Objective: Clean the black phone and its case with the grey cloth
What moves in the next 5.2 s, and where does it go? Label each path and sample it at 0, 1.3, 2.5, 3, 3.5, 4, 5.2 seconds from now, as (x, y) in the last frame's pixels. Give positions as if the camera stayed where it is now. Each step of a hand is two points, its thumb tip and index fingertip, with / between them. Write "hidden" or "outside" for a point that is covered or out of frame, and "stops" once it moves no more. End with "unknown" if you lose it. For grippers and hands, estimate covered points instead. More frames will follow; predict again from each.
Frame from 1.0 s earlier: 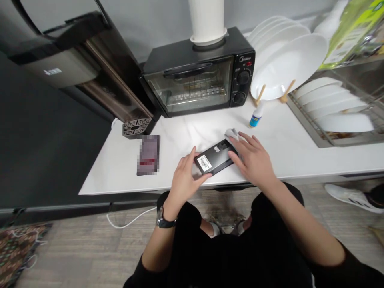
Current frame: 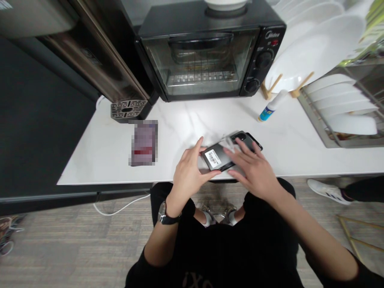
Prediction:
grey cloth: (229, 143) (250, 132) (248, 135) (221, 147) (206, 155) (231, 136) (239, 135)
right hand: (226, 173)/(223, 150) (236, 158)/(241, 135) (232, 159)/(238, 137) (218, 179)/(218, 154) (204, 192)/(203, 157) (214, 164)/(222, 137) (216, 165)/(223, 138)

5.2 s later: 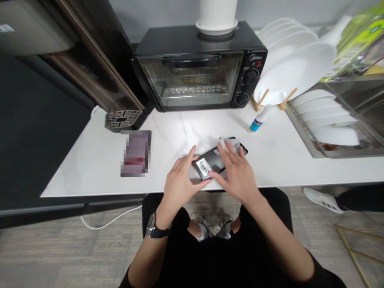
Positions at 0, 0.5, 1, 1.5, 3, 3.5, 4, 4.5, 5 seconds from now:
grey cloth: (230, 146) (240, 143) (235, 155) (212, 164) (247, 146) (223, 157) (211, 164) (213, 157) (230, 149)
right hand: (208, 176)/(215, 148) (222, 168)/(231, 144) (217, 182)/(223, 156) (201, 197)/(205, 166) (223, 167)/(232, 143) (212, 182)/(212, 159) (194, 194)/(194, 168) (196, 183)/(200, 157) (207, 176)/(214, 150)

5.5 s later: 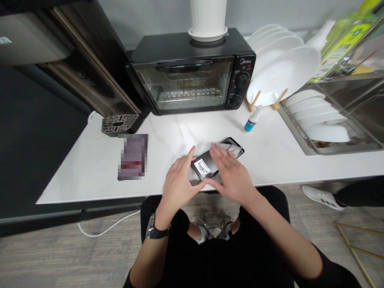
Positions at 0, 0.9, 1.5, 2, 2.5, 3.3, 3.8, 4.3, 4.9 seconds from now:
grey cloth: (227, 151) (215, 159) (234, 145) (212, 166) (225, 151) (234, 145) (233, 151) (238, 147) (207, 164)
left hand: (205, 178)/(194, 147) (205, 179)/(194, 147) (207, 180)/(195, 147) (206, 180)/(196, 147) (206, 180)/(195, 147) (208, 181)/(196, 148) (201, 176)/(190, 155) (198, 170)/(198, 160) (201, 174)/(200, 170)
right hand: (202, 183)/(209, 152) (203, 194)/(206, 159) (209, 183)/(213, 153) (207, 199)/(207, 162) (208, 189)/(210, 158) (214, 170)/(222, 147) (242, 155)/(233, 147) (241, 147)/(234, 141) (211, 171)/(197, 159)

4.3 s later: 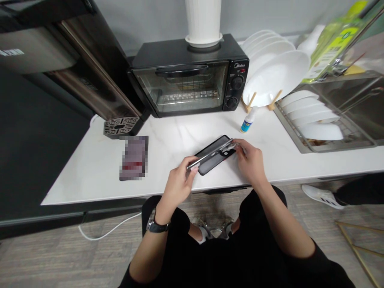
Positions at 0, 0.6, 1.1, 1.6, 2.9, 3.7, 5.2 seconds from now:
black phone with white barcode sticker: (210, 154) (214, 155) (215, 156) (216, 157) (212, 159) (215, 156) (218, 165)
grey cloth: (235, 146) (205, 163) (202, 168) (204, 164) (220, 150) (200, 166) (220, 161)
left hand: (197, 169)/(197, 160) (200, 173)/(199, 169) (200, 173)/(199, 171) (198, 174)/(196, 177) (202, 172)/(200, 168) (197, 174)/(195, 180) (199, 178)/(207, 169)
right hand: (238, 146)/(231, 141) (209, 169)/(195, 159) (209, 170)/(197, 159) (193, 185)/(182, 172) (220, 157)/(212, 146) (196, 184)/(183, 174) (221, 171)/(215, 155)

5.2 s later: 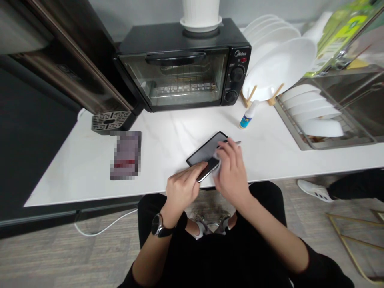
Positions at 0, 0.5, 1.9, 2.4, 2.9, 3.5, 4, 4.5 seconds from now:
grey cloth: (218, 158) (233, 151) (187, 183) (216, 150) (209, 159) (206, 165) (198, 176) (189, 190)
left hand: (196, 177)/(204, 167) (199, 174)/(206, 164) (192, 176)/(192, 181) (201, 171)/(202, 166) (200, 172)/(200, 170) (198, 173)/(199, 172) (197, 173)/(198, 177) (196, 174)/(194, 181)
right hand: (219, 170)/(213, 152) (231, 159)/(227, 140) (191, 196)/(182, 169) (217, 149)/(215, 145) (209, 154)/(205, 155) (210, 151)/(206, 152) (200, 164)/(195, 157) (178, 180)/(184, 165)

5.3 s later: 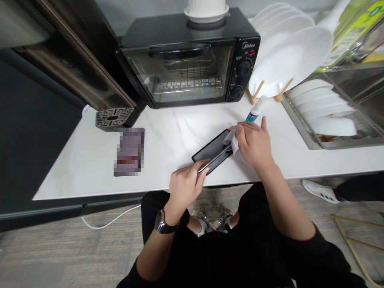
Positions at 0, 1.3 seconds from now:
grey cloth: (232, 140) (210, 162)
right hand: (235, 128)/(226, 133) (208, 150)/(208, 156)

